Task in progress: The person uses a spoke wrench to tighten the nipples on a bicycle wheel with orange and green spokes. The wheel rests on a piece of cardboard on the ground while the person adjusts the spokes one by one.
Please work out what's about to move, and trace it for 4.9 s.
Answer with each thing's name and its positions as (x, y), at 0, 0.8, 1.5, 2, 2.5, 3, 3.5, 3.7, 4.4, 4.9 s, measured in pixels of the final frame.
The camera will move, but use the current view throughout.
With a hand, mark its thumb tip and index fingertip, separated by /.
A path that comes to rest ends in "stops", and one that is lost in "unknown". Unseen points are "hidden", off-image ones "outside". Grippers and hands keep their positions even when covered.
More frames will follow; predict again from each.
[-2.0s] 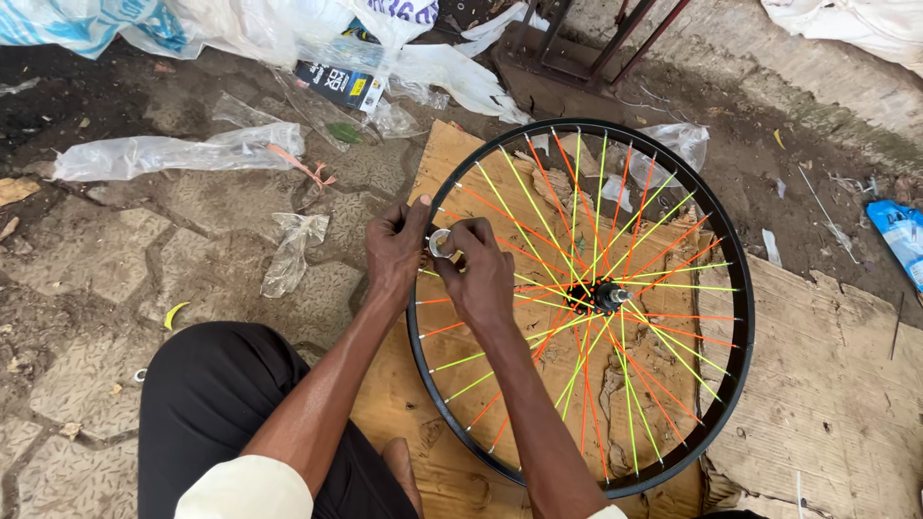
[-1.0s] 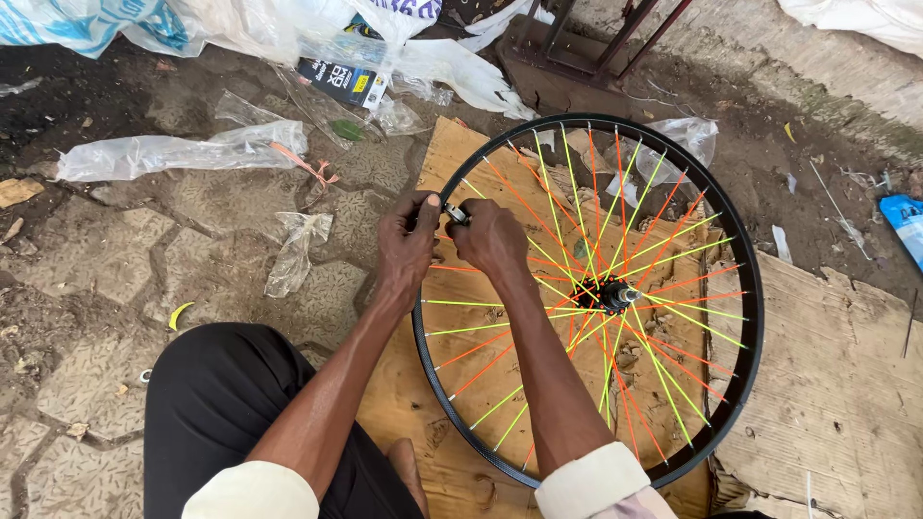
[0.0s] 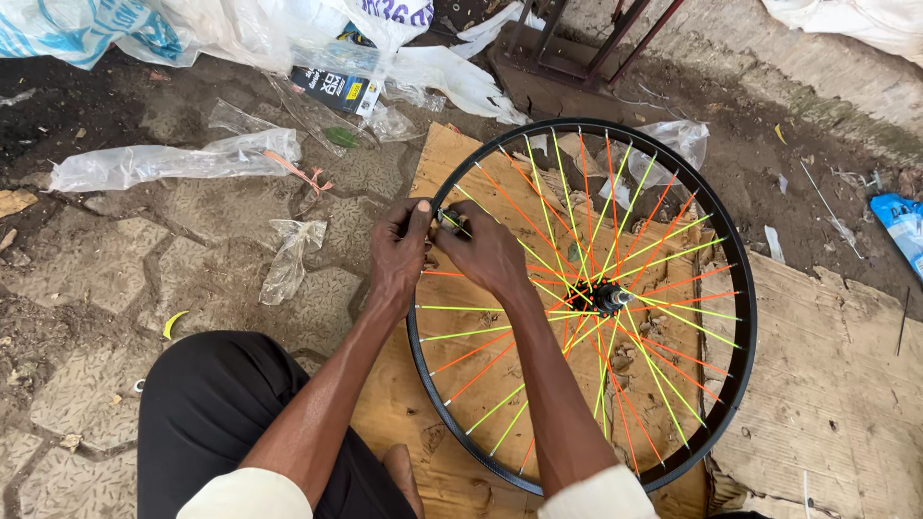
left hand: (426, 201)/(435, 208) (424, 202)/(434, 212) (425, 204)/(434, 214) (428, 202)/(436, 213) (428, 202)/(435, 212) (428, 204)/(435, 213) (429, 201)/(438, 209) (427, 204)/(436, 212) (427, 205)/(434, 215) (425, 203)/(424, 233)
right hand: (437, 232)/(454, 214) (443, 228)/(454, 227) (444, 224)/(459, 210) (447, 217)/(461, 215) (439, 229)/(455, 215) (439, 227)/(466, 219) (449, 211)/(445, 217) (442, 228)/(466, 215) (446, 227)/(459, 217) (465, 223)/(464, 218)

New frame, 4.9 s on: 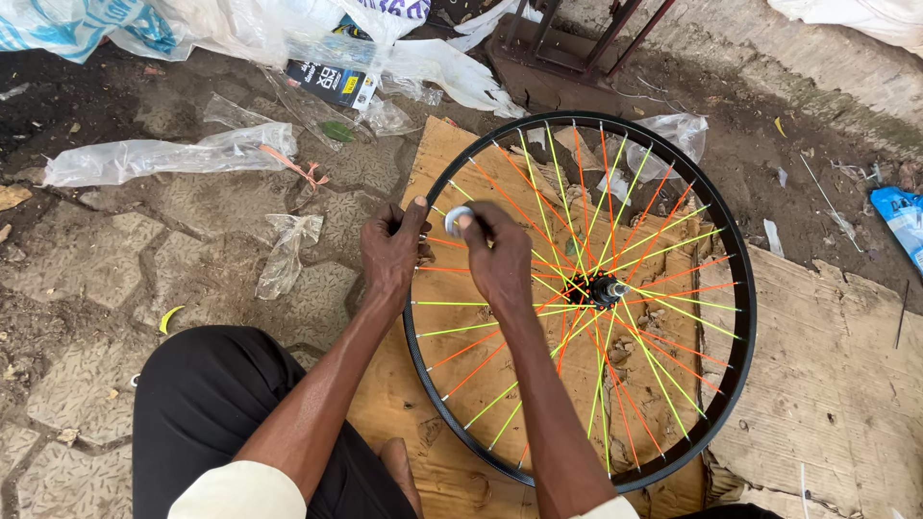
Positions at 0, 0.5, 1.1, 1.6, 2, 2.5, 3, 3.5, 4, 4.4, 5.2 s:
round silver spoke wrench: (459, 222) (437, 238) (434, 239) (437, 235) (434, 235) (435, 235) (451, 239) (442, 236) (440, 234) (437, 237) (437, 243)
right hand: (460, 219)/(460, 214) (436, 253)/(438, 231) (428, 243)/(441, 236) (433, 245)/(464, 229) (431, 241)/(446, 238) (433, 249)/(442, 233) (440, 247)/(450, 234) (431, 250)/(460, 231) (433, 247)/(448, 233) (438, 251)/(443, 241) (436, 256)/(442, 243)

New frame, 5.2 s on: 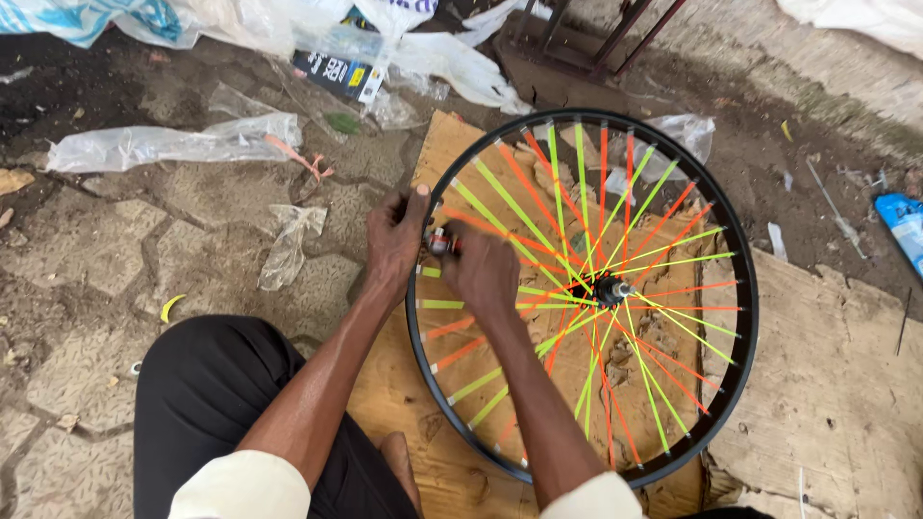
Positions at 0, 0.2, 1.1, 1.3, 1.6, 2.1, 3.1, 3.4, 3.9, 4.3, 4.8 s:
round silver spoke wrench: (440, 241) (447, 214) (448, 219) (450, 222) (447, 214) (448, 216) (485, 203) (466, 191) (466, 193) (463, 192) (442, 250)
left hand: (424, 190)/(434, 212) (423, 194)/(432, 209) (427, 192)/(432, 214) (424, 195)/(432, 216) (428, 196)/(432, 217) (429, 195)/(432, 214) (431, 195)/(436, 216) (429, 196)/(434, 216) (429, 195)/(436, 214) (428, 195)/(433, 216) (420, 194)/(421, 232)
right hand: (438, 253)/(445, 241) (440, 231)/(456, 209) (434, 233)/(449, 213) (441, 231)/(459, 218) (436, 226)/(453, 211) (440, 228)/(467, 212) (476, 213)/(492, 191) (454, 207)/(471, 191) (450, 208)/(473, 190) (456, 210)/(470, 200) (442, 259)/(442, 242)

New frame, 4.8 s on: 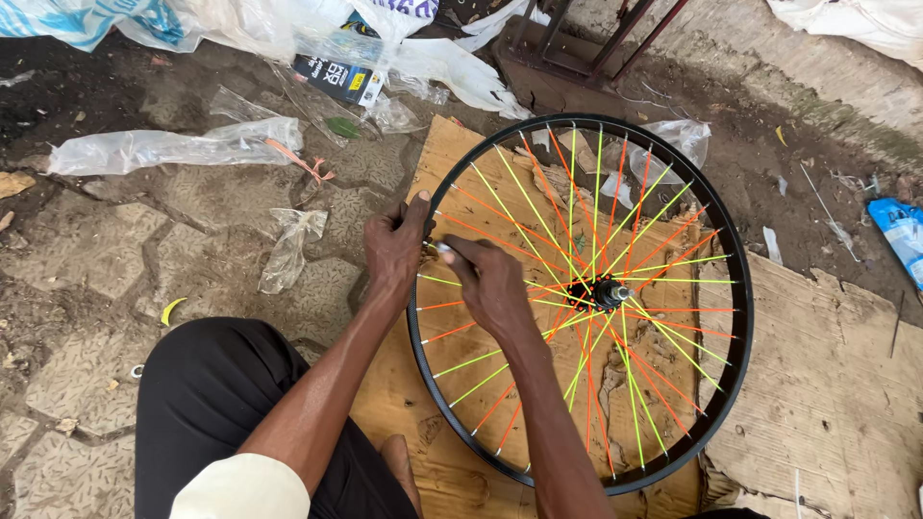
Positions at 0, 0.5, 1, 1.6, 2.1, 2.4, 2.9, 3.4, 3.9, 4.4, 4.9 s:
right hand: (443, 259)/(443, 242) (446, 260)/(445, 243) (428, 276)/(451, 248) (433, 255)/(445, 250) (437, 260)/(465, 240) (433, 260)/(451, 236) (438, 262)/(458, 245) (431, 261)/(449, 248) (426, 263)/(444, 252) (424, 266)/(447, 248) (429, 256)/(444, 243)

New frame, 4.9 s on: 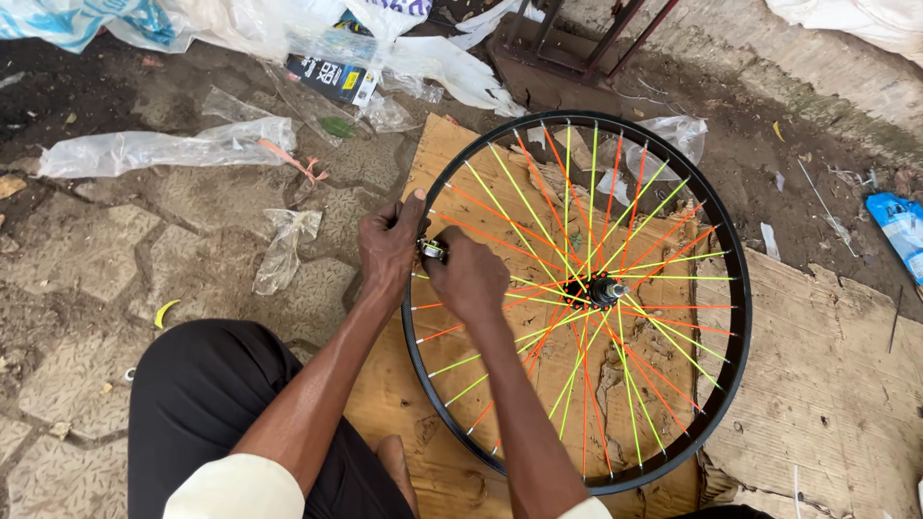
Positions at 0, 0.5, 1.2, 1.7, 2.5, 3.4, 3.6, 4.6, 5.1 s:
round silver spoke wrench: (433, 249) (429, 241) (449, 211) (445, 212) (445, 215) (444, 214) (448, 210) (449, 217) (447, 219)
left hand: (418, 191)/(417, 230) (421, 188)/(420, 228) (425, 194)/(431, 202) (425, 193)/(433, 206) (424, 193)/(432, 205) (422, 194)/(429, 211) (424, 195)/(431, 215) stops
right hand: (425, 255)/(440, 242) (435, 255)/(439, 250) (453, 222)/(452, 198) (449, 213)/(459, 217) (437, 232)/(460, 213) (434, 231)/(455, 214) (440, 227)/(459, 212) (439, 226)/(449, 223) (443, 227)/(453, 218)

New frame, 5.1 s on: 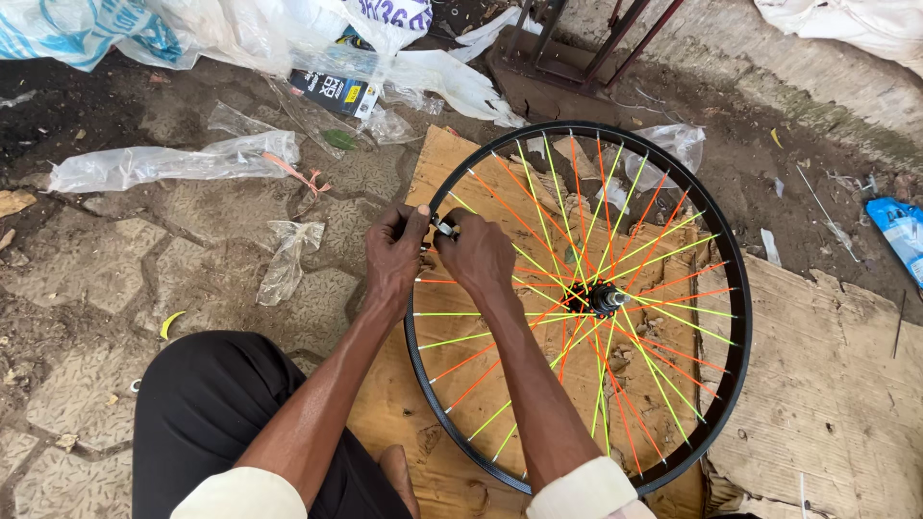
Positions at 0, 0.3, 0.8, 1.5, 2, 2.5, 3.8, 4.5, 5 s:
round silver spoke wrench: (446, 229) (441, 225) (442, 223) (443, 224) (447, 228) (444, 226) (436, 252) stops
right hand: (442, 237)/(451, 228) (443, 230)/(457, 232) (443, 225)/(459, 234) (440, 228)/(459, 231) (435, 237)/(449, 231) (440, 230)/(458, 224) (451, 262)/(460, 253) (439, 257)/(465, 240) (433, 257)/(461, 237)

